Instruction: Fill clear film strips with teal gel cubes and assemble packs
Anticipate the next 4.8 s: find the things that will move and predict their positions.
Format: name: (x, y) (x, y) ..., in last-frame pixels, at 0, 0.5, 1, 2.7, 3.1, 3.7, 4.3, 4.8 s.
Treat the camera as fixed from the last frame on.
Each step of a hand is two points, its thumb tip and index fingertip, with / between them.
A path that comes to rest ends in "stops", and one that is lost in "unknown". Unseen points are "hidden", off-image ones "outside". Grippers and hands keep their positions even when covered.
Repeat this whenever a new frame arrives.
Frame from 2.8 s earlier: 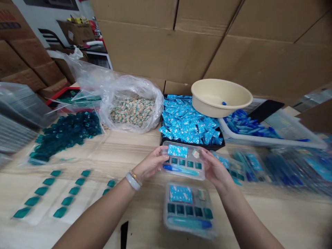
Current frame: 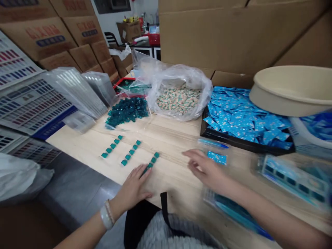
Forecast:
stack of filled clear packs: (231, 212) (231, 212) (231, 212) (231, 212) (231, 212) (231, 212) (231, 212) (238, 207)
clear film strip with teal cubes: (151, 164) (158, 157) (168, 150) (174, 144) (167, 174) (173, 155) (251, 195) (253, 206)
clear tray with blue pen and sachet: (214, 152) (214, 152) (214, 152) (214, 152) (164, 173) (172, 153) (245, 193) (240, 200)
left hand: (151, 192)/(152, 168) (150, 183)/(151, 160) (156, 160)/(163, 149) (161, 143)/(160, 148) (155, 184)/(140, 171) (159, 154)/(152, 145) (221, 175)/(219, 170) (255, 186)/(247, 181)
right hand: (193, 166)/(185, 158) (170, 146)/(169, 148) (182, 136)/(180, 136) (191, 137)/(194, 139) (174, 159)/(173, 155) (182, 148)/(183, 146) (274, 179)/(269, 172) (295, 208)/(273, 194)

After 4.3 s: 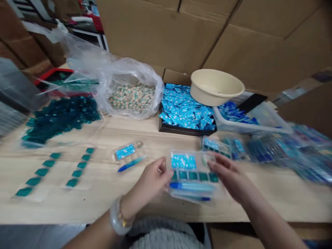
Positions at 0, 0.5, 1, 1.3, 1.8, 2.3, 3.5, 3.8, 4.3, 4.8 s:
stack of filled clear packs: (191, 198) (194, 187) (205, 179) (203, 176) (182, 175) (174, 172) (179, 177) (177, 179) (201, 180) (221, 171)
clear film strip with teal cubes: (193, 176) (197, 183) (210, 177) (209, 174) (187, 173) (178, 175) (179, 176) (178, 178) (207, 177) (226, 168)
clear tray with blue pen and sachet: (192, 173) (195, 180) (207, 174) (207, 172) (186, 170) (177, 168) (179, 173) (178, 175) (207, 175) (228, 167)
clear pack with blue pen and teal cubes: (216, 147) (216, 147) (216, 147) (216, 147) (199, 152) (199, 155) (212, 148) stops
left hand: (170, 169)/(170, 164) (194, 168)/(191, 165) (206, 159)/(198, 158) (203, 157)/(191, 154) (180, 157)/(167, 152) (168, 156)/(157, 147) (211, 143)/(206, 142) (173, 159)/(166, 154) (191, 172)/(188, 164) (222, 173)/(210, 155)
right hand: (204, 159)/(202, 153) (217, 174)/(206, 168) (232, 171)/(219, 165) (232, 164)/(223, 160) (205, 167)/(205, 156) (214, 167)/(218, 160) (224, 154)/(226, 152) (205, 174)/(199, 165) (219, 179)/(208, 176) (244, 174)/(229, 175)

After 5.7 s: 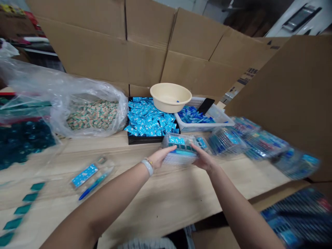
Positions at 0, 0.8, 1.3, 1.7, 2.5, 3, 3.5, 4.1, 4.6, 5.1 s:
clear tray with blue pen and sachet: (92, 178) (93, 186) (95, 187) (104, 184) (104, 184) (101, 184) (100, 184) (99, 184) (103, 179) (99, 182)
small beige and green packet: (102, 160) (102, 160) (102, 160) hidden hidden hidden hidden hidden (120, 165) (116, 163)
left hand: (177, 146)/(179, 148) (69, 226)/(75, 204) (76, 195)/(76, 179) (102, 191)/(92, 171) (102, 192)/(92, 176) (101, 191)/(91, 175) (102, 189)/(92, 173) (103, 192)/(97, 173) (111, 173)/(111, 168) (108, 163)/(112, 160)
right hand: (190, 143)/(183, 146) (102, 192)/(98, 185) (103, 169)/(104, 171) (108, 168)/(111, 171) (107, 169)/(112, 170) (107, 171)/(110, 171) (109, 170)/(109, 166) (111, 168)/(109, 168) (120, 165)/(124, 160) (119, 167)/(120, 161)

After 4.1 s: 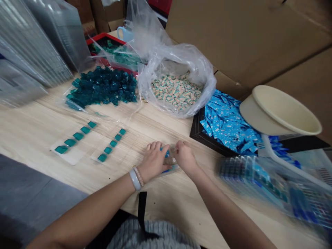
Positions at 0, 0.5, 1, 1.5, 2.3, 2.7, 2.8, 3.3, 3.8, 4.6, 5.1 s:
clear tray with blue pen and sachet: (169, 159) (174, 157) (170, 158) (170, 158) (170, 158) (170, 158) (170, 158) (170, 158) (170, 158) (168, 156) (162, 156)
small beige and green packet: hidden hidden hidden hidden hidden hidden hidden hidden (187, 145) (175, 144) (172, 147)
left hand: (171, 169)/(170, 148) (180, 156)/(179, 150) (183, 146)/(185, 145) (182, 147)/(187, 147) (178, 148)/(176, 149) (177, 144)/(174, 148) (176, 144)/(174, 148) (177, 140)/(174, 144) (179, 146)/(179, 147) (170, 146)/(174, 144) (173, 129)/(176, 123)
right hand: (179, 150)/(177, 149) (191, 154)/(194, 152) (189, 156)/(192, 151) (188, 153)/(192, 148) (182, 104)/(178, 104) (178, 105)/(175, 105) (178, 104)/(175, 104) (186, 103)/(182, 101) (189, 147)/(188, 144) (178, 147)/(174, 142) (190, 130)/(189, 130)

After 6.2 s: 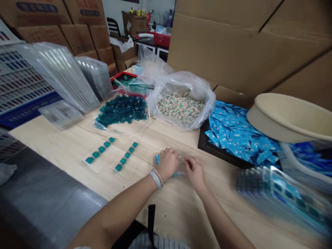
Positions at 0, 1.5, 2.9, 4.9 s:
clear tray with blue pen and sachet: (174, 165) (170, 164) (187, 173) hidden
clear film strip with teal cubes: (127, 156) (127, 170) (184, 175) hidden
clear film strip with teal cubes: (102, 149) (102, 149) (102, 149) (160, 161)
small beige and green packet: (179, 157) (179, 157) (197, 167) hidden
left hand: (180, 157)/(179, 157) (122, 191)/(123, 168) (174, 171)/(170, 160) (161, 166)/(161, 150)
right hand: (186, 163)/(183, 161) (138, 173)/(134, 168) (204, 166)/(200, 167) (177, 176)/(173, 169)

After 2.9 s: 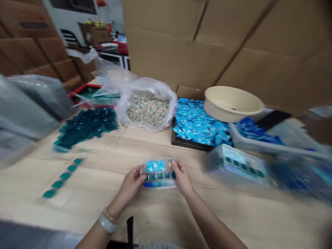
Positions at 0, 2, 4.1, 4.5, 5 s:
clear tray with blue pen and sachet: (159, 174) hidden (246, 164) stops
clear film strip with teal cubes: (160, 176) hidden (246, 166) stops
clear film strip with teal cubes: (65, 176) (132, 170) (189, 185) (208, 191) (190, 197)
clear tray with blue pen and sachet: hidden hidden outside outside (138, 185)
left hand: (148, 175)/(145, 166) (135, 175)/(132, 159) (174, 180)/(187, 174) (262, 225)/(249, 201) (148, 167)/(150, 159)
right hand: (174, 162)/(172, 163) (150, 180)/(147, 174) outside outside (187, 224)/(193, 190)

